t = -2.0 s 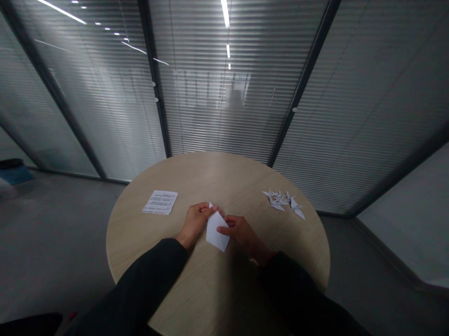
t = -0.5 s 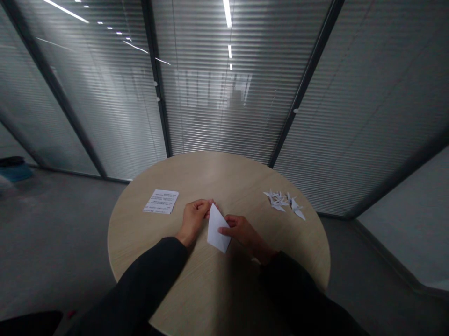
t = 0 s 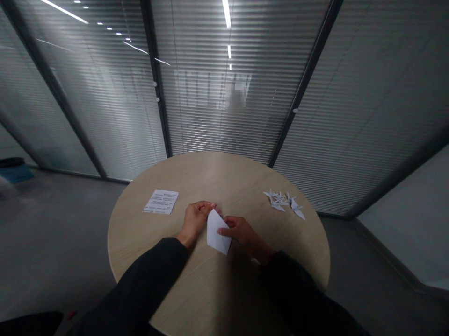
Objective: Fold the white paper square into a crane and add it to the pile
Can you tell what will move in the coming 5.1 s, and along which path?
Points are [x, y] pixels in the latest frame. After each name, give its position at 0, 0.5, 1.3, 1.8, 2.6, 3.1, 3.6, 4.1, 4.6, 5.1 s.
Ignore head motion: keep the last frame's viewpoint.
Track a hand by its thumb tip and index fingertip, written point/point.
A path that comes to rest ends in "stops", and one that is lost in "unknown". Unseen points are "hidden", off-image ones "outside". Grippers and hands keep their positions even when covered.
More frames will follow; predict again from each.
folded white paper: [218, 232] [218, 232] [216, 229] [215, 225] [225, 216] [227, 219] [217, 213] [216, 208] [215, 203] [217, 201]
left hand: [219, 204]/[216, 210] [223, 210]/[216, 216] [220, 207]/[212, 215] [216, 203]/[207, 211] [222, 216]/[223, 204] [225, 220]/[225, 204] [218, 206]/[219, 211] [211, 206]/[213, 206] [212, 206]/[214, 202] [212, 205]/[215, 199]
right hand: [218, 232]/[217, 228] [218, 230]/[218, 227] [221, 221]/[221, 229] [222, 220]/[221, 226] [232, 212]/[230, 212] [228, 215]/[230, 206] [230, 215]/[221, 207] [226, 220]/[220, 223] [221, 222]/[214, 219] [225, 214]/[225, 216]

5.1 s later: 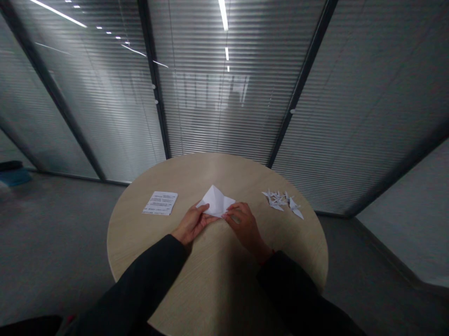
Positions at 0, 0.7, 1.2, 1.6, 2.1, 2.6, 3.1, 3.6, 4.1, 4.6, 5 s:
folded white paper: [215, 202] [224, 203] [226, 202] [225, 203] [229, 203] [229, 203] [231, 201] [232, 201] [226, 204] stops
left hand: [210, 206]/[213, 199] [223, 211]/[224, 205] [221, 211]/[216, 203] [221, 209]/[215, 203] [218, 208]/[216, 203] [218, 207]/[217, 205] [216, 207]/[215, 204] [214, 205]/[215, 199] [223, 211]/[222, 214] [223, 209]/[222, 214] [227, 213]/[226, 218]
right hand: [224, 215]/[224, 216] [228, 211]/[237, 198] [230, 209]/[237, 195] [230, 209]/[234, 202] [233, 208]/[233, 206] [234, 208]/[234, 206] [235, 208]/[236, 206] [237, 206]/[239, 203] [231, 209]/[233, 206] [230, 210]/[231, 207] [228, 210]/[229, 208]

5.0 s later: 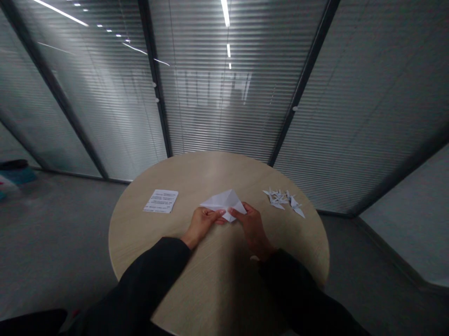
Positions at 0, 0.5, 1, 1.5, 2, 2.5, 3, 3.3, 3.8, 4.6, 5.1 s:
folded white paper: [226, 203] [225, 201] [228, 199] [224, 214] [219, 219] [215, 220] [215, 223] stops
left hand: [228, 211]/[227, 216] [233, 215]/[230, 220] [230, 211]/[231, 214] [219, 203]/[220, 206] [212, 198]/[209, 209] [213, 199]/[211, 206] [218, 203]/[214, 208] [219, 203]/[216, 207] [216, 201]/[214, 202] [214, 198]/[215, 202] [212, 197]/[214, 201]
right hand: [229, 208]/[230, 207] [228, 208]/[230, 207] [230, 208]/[228, 203] [229, 207]/[227, 203] [229, 214]/[220, 206] [225, 221]/[213, 212] [217, 220]/[216, 219] [216, 224]/[217, 222] stops

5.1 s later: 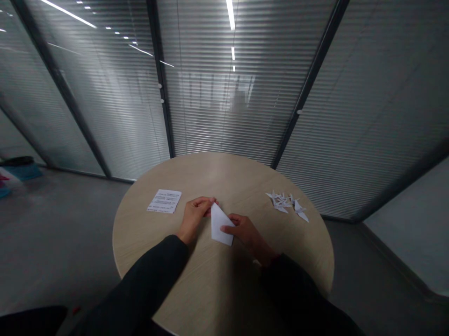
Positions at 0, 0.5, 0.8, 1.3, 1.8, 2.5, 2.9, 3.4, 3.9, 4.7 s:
left hand: [217, 199]/[218, 203] [215, 198]/[216, 202] [216, 197]/[220, 205] [222, 205]/[221, 209] [225, 207]/[222, 211] [220, 203]/[220, 211] [227, 210]/[220, 217] [229, 213]/[220, 219] [229, 212]/[220, 218] [226, 209]/[220, 216]
right hand: [221, 228]/[222, 224] [221, 229]/[222, 225] [221, 229]/[222, 225] [218, 227]/[216, 223] [219, 226]/[219, 231] [219, 228]/[218, 231] [219, 226]/[220, 231] [224, 219]/[232, 230] [223, 222]/[226, 230] [223, 221]/[223, 228]

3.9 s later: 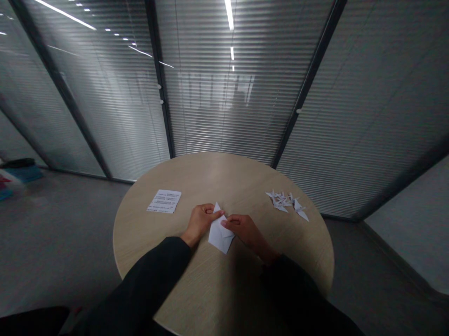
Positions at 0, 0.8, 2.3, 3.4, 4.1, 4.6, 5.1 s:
folded white paper: [220, 233] [221, 233] [216, 221] [227, 222] [217, 209] [219, 202] [225, 199]
left hand: [228, 212]/[219, 217] [226, 209]/[219, 215] [221, 204]/[217, 208] [222, 214]/[222, 217] [215, 206]/[215, 204] [214, 204]/[215, 199] [216, 204]/[220, 201]
right hand: [222, 222]/[226, 229] [223, 221]/[223, 227] [225, 219]/[222, 225] [233, 212]/[231, 203] [218, 233]/[218, 228] [222, 223]/[219, 223] [233, 209]/[235, 214]

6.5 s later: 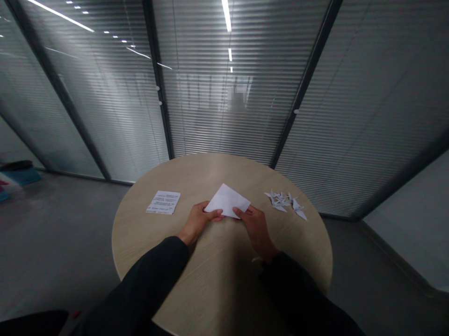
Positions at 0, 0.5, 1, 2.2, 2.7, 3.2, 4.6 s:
left hand: [224, 211]/[221, 209] [224, 210]/[220, 209] [221, 207]/[215, 206] [220, 211]/[222, 203] [220, 208]/[220, 202] [219, 206]/[216, 193] [224, 207]/[220, 210]

